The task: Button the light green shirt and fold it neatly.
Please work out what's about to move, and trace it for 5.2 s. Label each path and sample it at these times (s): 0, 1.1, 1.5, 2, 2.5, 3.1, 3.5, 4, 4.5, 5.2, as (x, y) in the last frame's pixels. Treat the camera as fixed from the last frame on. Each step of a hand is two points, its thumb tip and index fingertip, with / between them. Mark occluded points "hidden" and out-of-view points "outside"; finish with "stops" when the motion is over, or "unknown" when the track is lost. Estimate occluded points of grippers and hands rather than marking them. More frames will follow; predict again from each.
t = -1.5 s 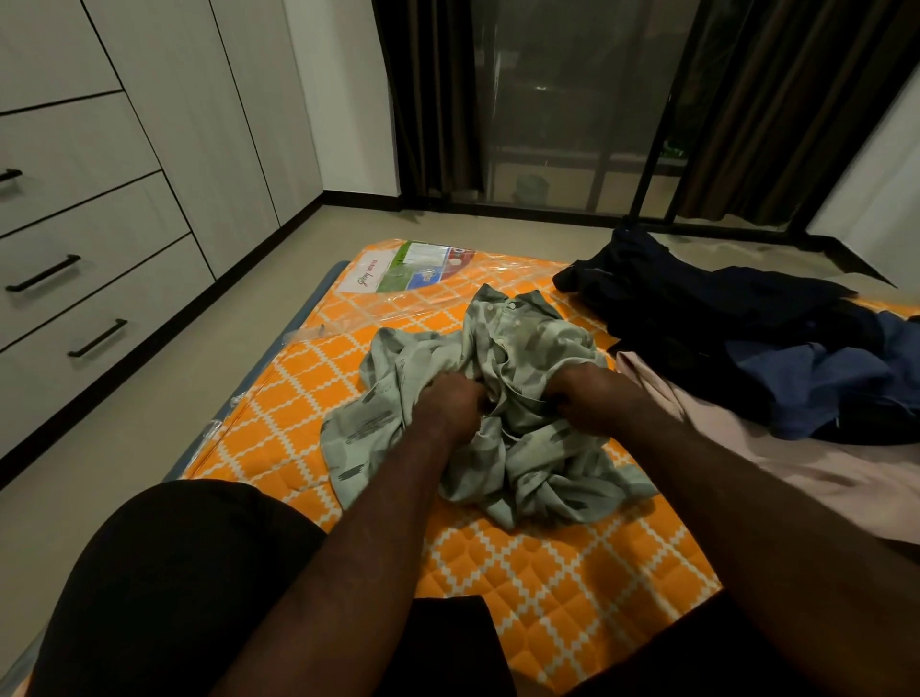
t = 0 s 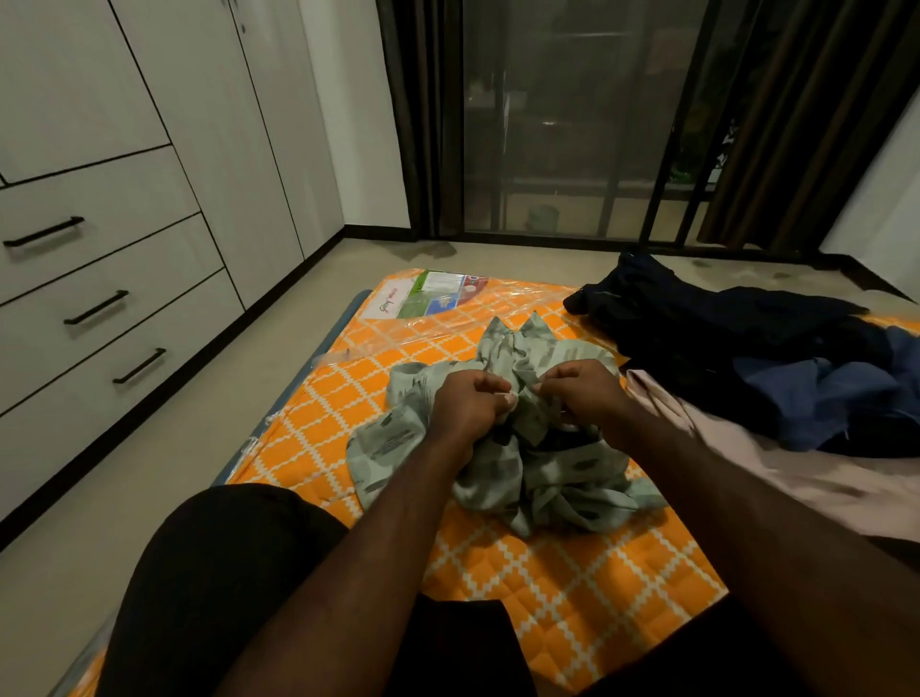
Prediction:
left hand: (511, 400)/(508, 391) (514, 402)/(515, 396) (508, 398)/(504, 394) (516, 406)/(512, 394) (507, 395)/(503, 356) (508, 394)/(517, 376) (507, 394)/(512, 394) (498, 399)/(505, 393) (523, 412)/(513, 394) (514, 408)/(508, 404)
right hand: (537, 388)/(539, 394) (521, 397)/(525, 409) (514, 401)/(512, 394) (518, 399)/(518, 389) (516, 395)/(523, 387) (515, 387)/(517, 389) (519, 381)/(523, 395) (517, 395)/(516, 392) (549, 367)/(549, 378) (551, 361)/(543, 366)

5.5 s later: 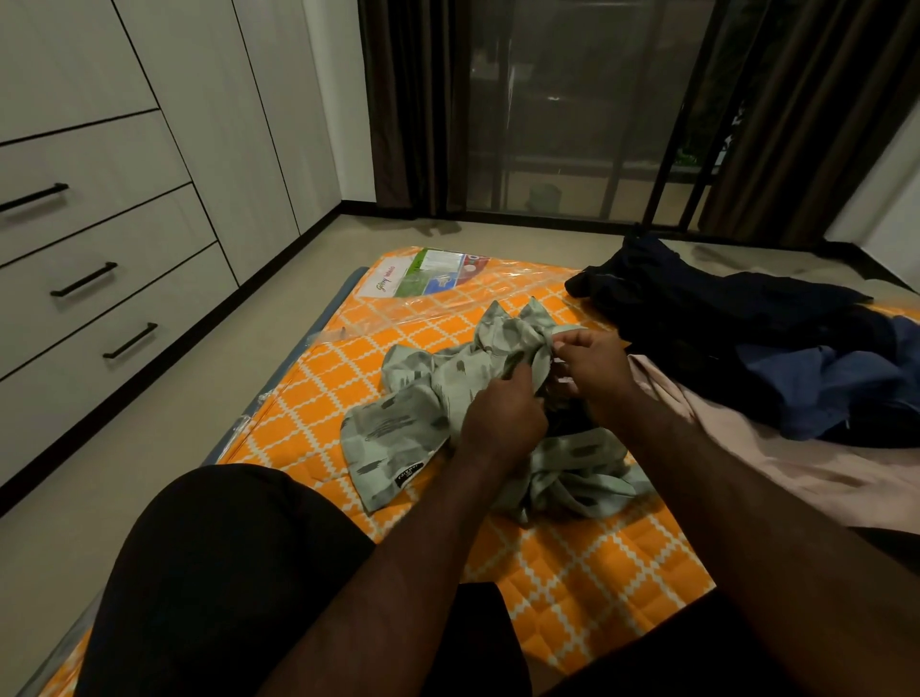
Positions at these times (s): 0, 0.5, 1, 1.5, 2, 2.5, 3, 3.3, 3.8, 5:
light green patterned shirt: (522, 377) (536, 404) (531, 405) (526, 397) (519, 404) (519, 427) (509, 435) (508, 435) (508, 435) (518, 428)
left hand: (536, 397)/(530, 381) (528, 415)/(517, 397) (533, 421)/(522, 428) (538, 417)/(530, 418) (491, 366)/(500, 357) (523, 402)/(519, 373) (522, 393)/(515, 378) (523, 390)/(514, 378) (521, 392)/(513, 359) (511, 383)/(519, 380)
right hand: (558, 346)/(546, 349) (566, 374)/(553, 350) (543, 424)/(545, 418) (556, 395)/(552, 400) (575, 349)/(581, 351) (542, 382)/(547, 386) (532, 389)/(533, 383) (529, 389)/(529, 384) (532, 395)/(531, 386) (529, 378)/(527, 377)

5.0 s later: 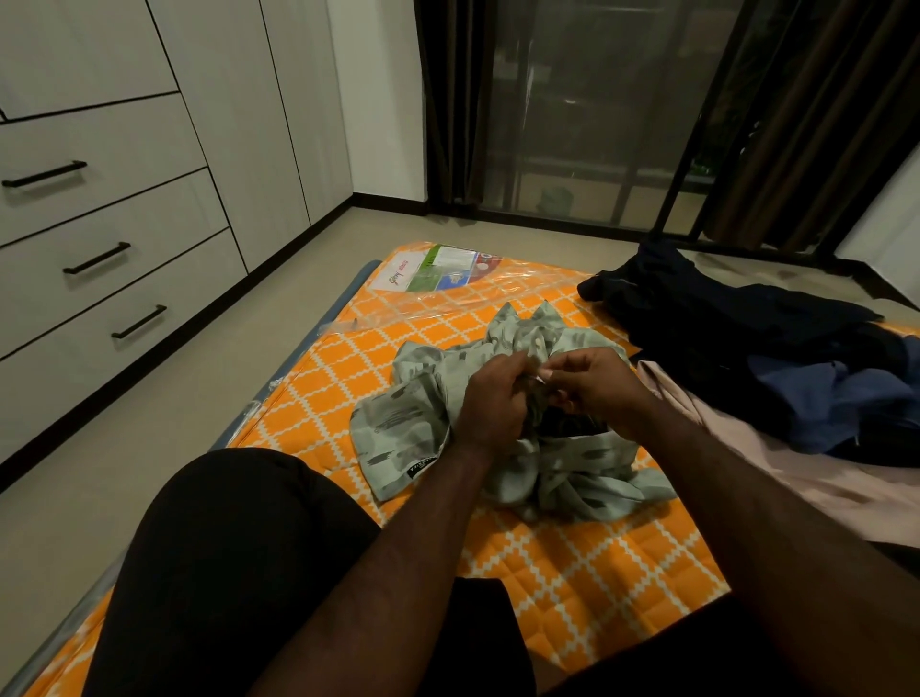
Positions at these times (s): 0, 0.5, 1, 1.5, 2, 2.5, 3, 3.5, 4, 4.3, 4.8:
left hand: (525, 382)/(534, 379) (534, 386)/(544, 373) (535, 360)/(528, 378) (526, 356)/(524, 369) (501, 389)/(501, 384) (544, 392)/(526, 398) (537, 414)/(533, 370) (534, 409)/(515, 372) (507, 373)/(514, 364) (526, 384)/(548, 379) (528, 378)/(528, 353)
right hand: (543, 377)/(541, 377) (547, 384)/(539, 392) (540, 362)/(536, 372) (542, 365)/(527, 376) (572, 344)/(559, 349) (572, 347)/(567, 360) (567, 383)/(543, 367) (557, 400)/(559, 394) (551, 386)/(558, 391) (553, 364)/(557, 367) (554, 370)/(550, 361)

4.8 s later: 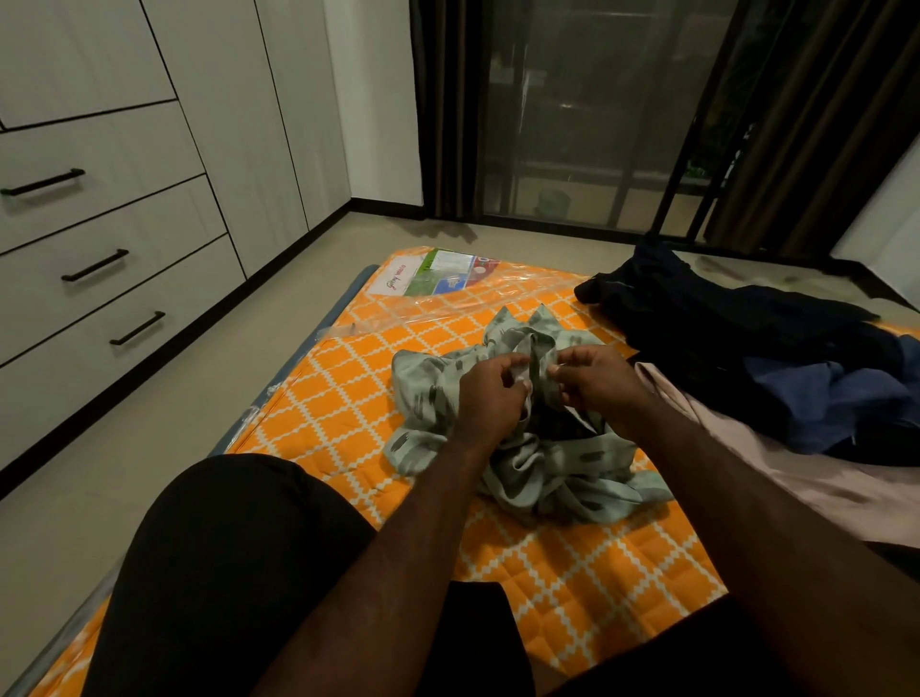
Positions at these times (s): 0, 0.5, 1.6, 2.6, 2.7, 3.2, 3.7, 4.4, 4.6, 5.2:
left hand: (525, 381)/(525, 356) (540, 391)/(532, 355) (531, 380)/(521, 369) (524, 391)/(517, 372) (523, 395)/(513, 341) (527, 391)/(524, 387) (513, 379)/(511, 387) (520, 368)/(507, 373) (531, 366)/(526, 377) (539, 373)/(529, 391)
right hand: (551, 372)/(547, 364) (543, 380)/(534, 372) (545, 381)/(554, 364) (533, 397)/(542, 371) (531, 403)/(543, 376) (529, 397)/(545, 366) (528, 387)/(545, 364) (539, 378)/(553, 357) (539, 377)/(550, 362) (556, 356)/(560, 349)

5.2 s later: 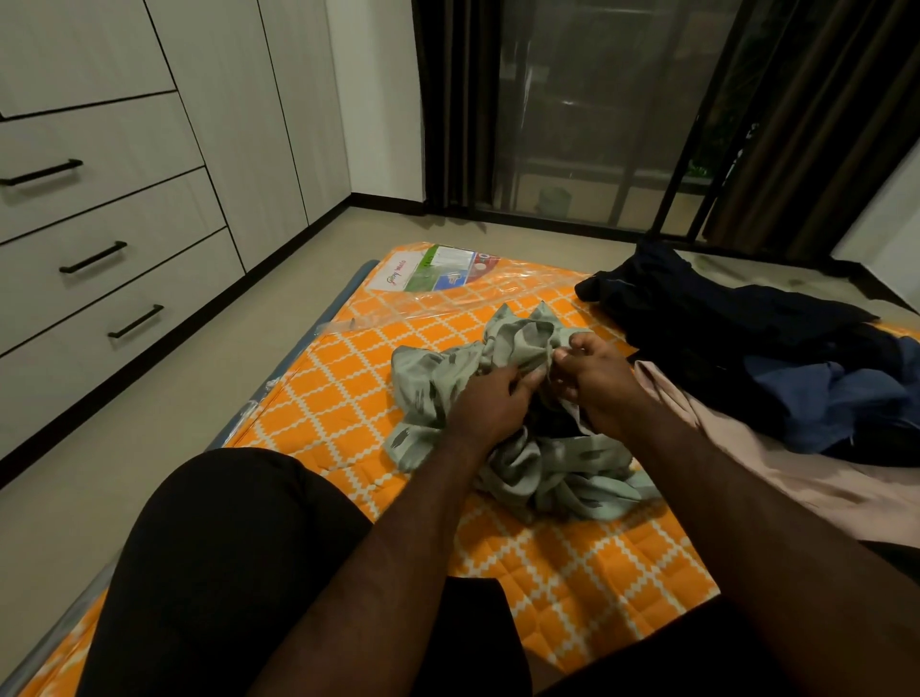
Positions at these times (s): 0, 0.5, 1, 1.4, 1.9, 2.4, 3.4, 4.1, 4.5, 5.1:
left hand: (539, 370)/(529, 388) (532, 414)/(522, 404) (538, 384)/(516, 400) (541, 421)/(523, 424) (505, 393)/(507, 389) (520, 381)/(541, 366) (546, 410)/(555, 381) (532, 404)/(532, 376) (533, 400)/(536, 376) (522, 404)/(534, 392)
right hand: (556, 354)/(561, 347) (581, 348)/(584, 333) (575, 359)/(576, 337) (538, 425)/(572, 421) (554, 390)/(559, 394) (557, 373)/(553, 368) (558, 392)/(562, 396) (550, 398)/(557, 378) (547, 397)/(547, 374) (537, 408)/(540, 389)

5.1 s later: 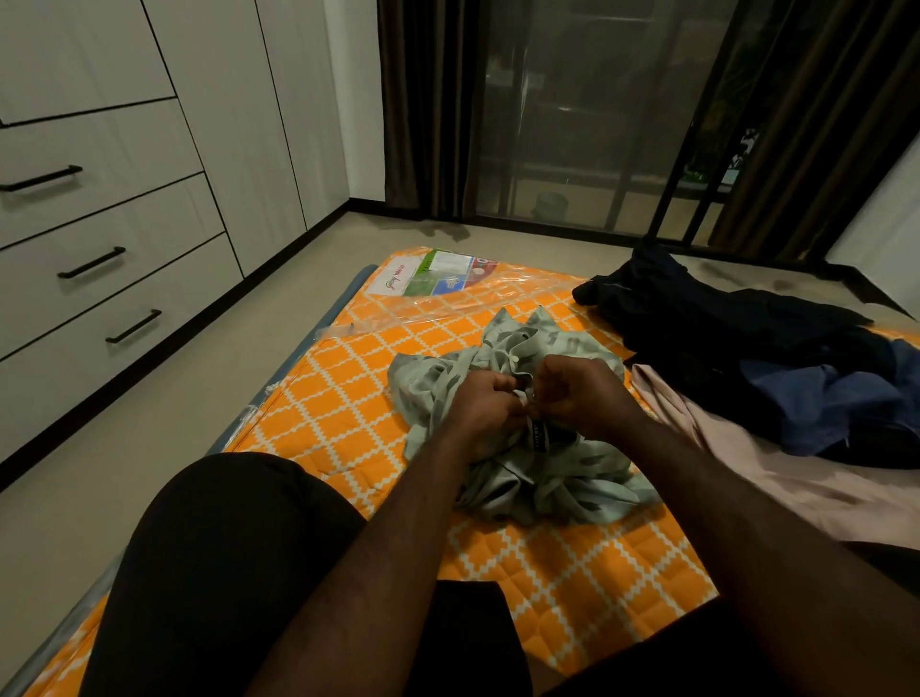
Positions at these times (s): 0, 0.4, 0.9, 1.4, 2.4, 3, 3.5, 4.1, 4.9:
light green patterned shirt: (526, 433) (526, 433) (523, 432) (530, 435) (532, 433) (539, 423) (520, 422) (535, 432) (513, 448)
left hand: (520, 408)/(532, 396) (516, 406)/(522, 386) (521, 403)/(516, 378) (522, 397)/(545, 354) (531, 391)/(525, 398) (526, 421)/(540, 400) (512, 363)/(507, 389) (515, 447)/(514, 439) (514, 360)/(490, 375)
right hand: (535, 412)/(538, 393) (531, 408)/(534, 393) (535, 408)/(532, 400) (536, 407)/(532, 384) (543, 405)/(545, 398) (560, 370)/(562, 367) (540, 430)/(526, 422) (546, 378)/(553, 382) (526, 422)/(525, 423)

